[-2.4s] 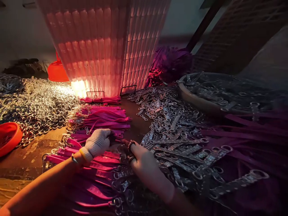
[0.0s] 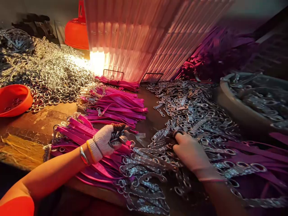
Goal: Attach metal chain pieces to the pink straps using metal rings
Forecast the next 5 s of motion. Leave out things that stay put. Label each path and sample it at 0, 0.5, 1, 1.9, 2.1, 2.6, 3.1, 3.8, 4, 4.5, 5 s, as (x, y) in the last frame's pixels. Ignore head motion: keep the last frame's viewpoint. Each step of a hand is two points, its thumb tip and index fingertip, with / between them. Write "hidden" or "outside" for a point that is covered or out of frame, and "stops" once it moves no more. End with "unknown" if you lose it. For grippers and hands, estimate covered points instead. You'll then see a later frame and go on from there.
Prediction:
handful of metal rings: (116, 140) (112, 138) (104, 144) (120, 131) (114, 123) hidden hidden hidden hidden hidden (107, 136)
pink strap: hidden hidden hidden (115, 126) (115, 126) (111, 121) (101, 131) (101, 125) (102, 123) (100, 135) (97, 133)
metal chain piece: (169, 139) (127, 150) (130, 144) (141, 137) (140, 140) (144, 146) (123, 154) (125, 152) (131, 155) (144, 162) (146, 151)
metal ring: hidden (117, 134) (119, 132) (142, 118) (137, 130) (139, 135) (124, 137) (123, 137) (126, 139) (131, 144) (131, 144)
left hand: (124, 127)/(126, 128) (117, 124)/(120, 126) (121, 131)/(118, 139) (130, 115)/(132, 116) (123, 112)/(124, 116) (135, 135)/(139, 135) (122, 131)/(116, 140) (119, 140)/(117, 145) (111, 143)/(115, 148) (109, 132)/(112, 134) (116, 130)/(125, 127)
right hand: (180, 143)/(173, 143) (126, 142)/(118, 131) (126, 131)/(121, 124) (146, 125)/(139, 125) (145, 134)/(141, 135) (142, 138)/(136, 138) (132, 147)/(124, 144) (132, 147)/(123, 135) (127, 148)/(125, 146) (149, 153)/(146, 150) (173, 148)/(164, 146)

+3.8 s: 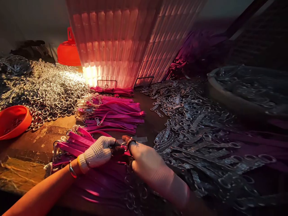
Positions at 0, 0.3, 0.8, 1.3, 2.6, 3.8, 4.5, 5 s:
pink strap: (101, 136) (102, 134) (101, 147) (98, 146) hidden hidden hidden hidden
pink strap: hidden hidden hidden hidden hidden (114, 131) (105, 129) (104, 128)
metal chain piece: (129, 162) (136, 165) (150, 170) (151, 157) hidden hidden hidden hidden
metal chain piece: hidden hidden hidden (170, 150) (132, 155) (133, 164) (143, 147) (144, 147)
metal ring: (124, 146) (128, 148) (134, 152) (134, 152) hidden hidden hidden hidden
metal ring: hidden hidden hidden hidden (123, 146) hidden (140, 136) (142, 137)
left hand: (120, 149)/(119, 156) (113, 154)/(118, 158) (110, 142)/(113, 144) (116, 139)/(124, 135) unknown
right hand: (135, 156)/(125, 144) (130, 157)/(128, 155) (153, 160)/(150, 157) (177, 151)/(167, 150) (131, 146)/(119, 134) (136, 156)/(134, 156) (153, 145)/(147, 146) (157, 149)/(149, 147)

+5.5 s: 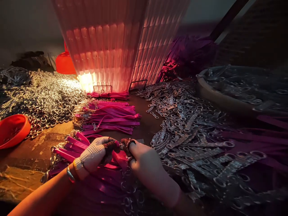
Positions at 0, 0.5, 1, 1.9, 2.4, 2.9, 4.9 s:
handful of metal rings: hidden hidden hidden (107, 155) (106, 160) (104, 162) hidden
metal chain piece: (128, 161) (125, 167) (129, 166) (147, 160) (147, 160) hidden hidden
metal chain piece: hidden hidden hidden hidden (153, 153) (117, 167) (156, 153)
metal ring: (122, 146) (119, 148) (123, 150) (130, 155) (130, 155) hidden hidden
metal ring: hidden hidden hidden hidden hidden (116, 151) (149, 134)
left hand: (118, 142)/(118, 150) (116, 149)/(115, 155) (117, 153)/(118, 158) (111, 136)/(119, 144) (116, 147)/(122, 150) (112, 147)/(116, 154) (122, 137)/(124, 136)

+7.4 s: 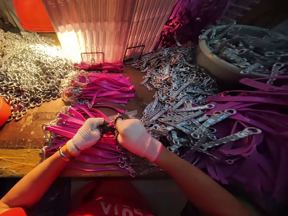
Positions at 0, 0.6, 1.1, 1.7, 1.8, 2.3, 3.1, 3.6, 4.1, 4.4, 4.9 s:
handful of metal rings: hidden (93, 121) (110, 131) (104, 139) (103, 138) (107, 138) hidden hidden hidden hidden hidden
pink strap: (104, 106) (104, 106) (104, 106) (104, 106) (104, 106) (104, 106) (104, 106) (102, 105) (100, 105) (97, 103) (93, 110)
metal chain piece: (127, 132) (139, 126) (138, 127) (138, 127) (138, 127) hidden hidden hidden hidden hidden hidden
metal chain piece: hidden hidden (151, 118) (158, 105) (151, 115) (121, 134) (129, 130) (141, 119) (149, 115) (141, 116) (122, 126)
metal ring: (112, 125) (123, 124) (123, 124) (123, 124) (123, 124) hidden hidden hidden hidden hidden hidden
metal ring: hidden hidden hidden hidden hidden (115, 121) (127, 111) (135, 105) (145, 95) (132, 104) (114, 113)
left hand: (107, 128)/(110, 132) (104, 107)/(109, 109) (120, 119)/(122, 122) (116, 125)/(117, 130) (116, 123)/(117, 128) (114, 117)/(114, 117) (121, 121)/(121, 124) (137, 110)/(131, 115) (126, 112)/(127, 109) (123, 109)/(122, 110) (116, 114)/(111, 121)
right hand: (121, 129)/(118, 127) (150, 118)/(144, 117) (160, 121)/(154, 119) (172, 102)/(159, 96) (158, 109)/(145, 100) (121, 126)/(114, 122) (133, 126)/(132, 129) (145, 115)/(142, 115) (149, 103)/(142, 99) (139, 110)/(130, 105) (121, 118)/(117, 116)

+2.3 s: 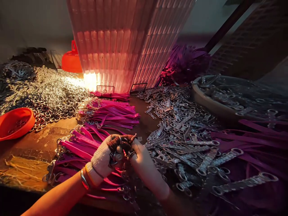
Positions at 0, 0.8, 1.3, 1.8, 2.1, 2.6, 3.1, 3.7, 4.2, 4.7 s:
handful of metal rings: (114, 158) hidden hidden hidden hidden hidden hidden (106, 137) (113, 150) hidden
pink strap: (109, 128) (109, 128) (109, 127) (109, 126) (107, 125) (103, 131) (104, 130) (102, 130) hidden hidden
metal chain piece: (128, 155) (135, 154) (146, 145) (154, 142) (146, 142) (128, 149) (135, 154) (144, 159) (145, 153) hidden
metal chain piece: hidden hidden hidden hidden hidden hidden hidden hidden (154, 143) (125, 158)
metal ring: (122, 143) (134, 136) (141, 131) (150, 123) (139, 130) (122, 136) (122, 141) (131, 146) (131, 146) hidden
left hand: (122, 139)/(122, 139) (128, 144)/(128, 147) (143, 136)/(138, 139) (133, 137)/(134, 134) (130, 134)/(129, 134) (123, 137)/(119, 143) (119, 143)/(118, 148) (116, 130)/(119, 129) (123, 139)/(126, 137) unknown
right hand: (128, 149)/(121, 144) (139, 151)/(139, 154) (150, 142)/(148, 141) (155, 131)/(148, 127) (145, 136)/(137, 131) (128, 142)/(124, 139) (131, 147)/(127, 144) (143, 151)/(141, 148) (169, 141)/(160, 136) (129, 147)/(118, 143)

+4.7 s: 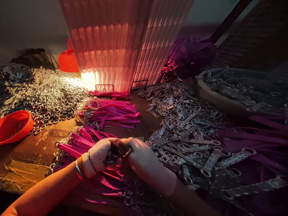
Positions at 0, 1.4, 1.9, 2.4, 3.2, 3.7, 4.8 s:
pink strap: (115, 125) (115, 125) (112, 126) (102, 132) (101, 133) (101, 134) (105, 133)
metal chain piece: (125, 162) (130, 158) (151, 150) (136, 158) (121, 160) hidden (148, 157)
metal ring: (116, 147) (127, 143) (146, 140) (129, 149) (117, 145) (114, 147) (132, 153)
right hand: (129, 150)/(117, 145) (131, 156)/(130, 156) (155, 152)/(148, 153) (134, 150)/(125, 141) (128, 154)/(119, 145) (123, 152)/(122, 153) (176, 162)/(154, 140)

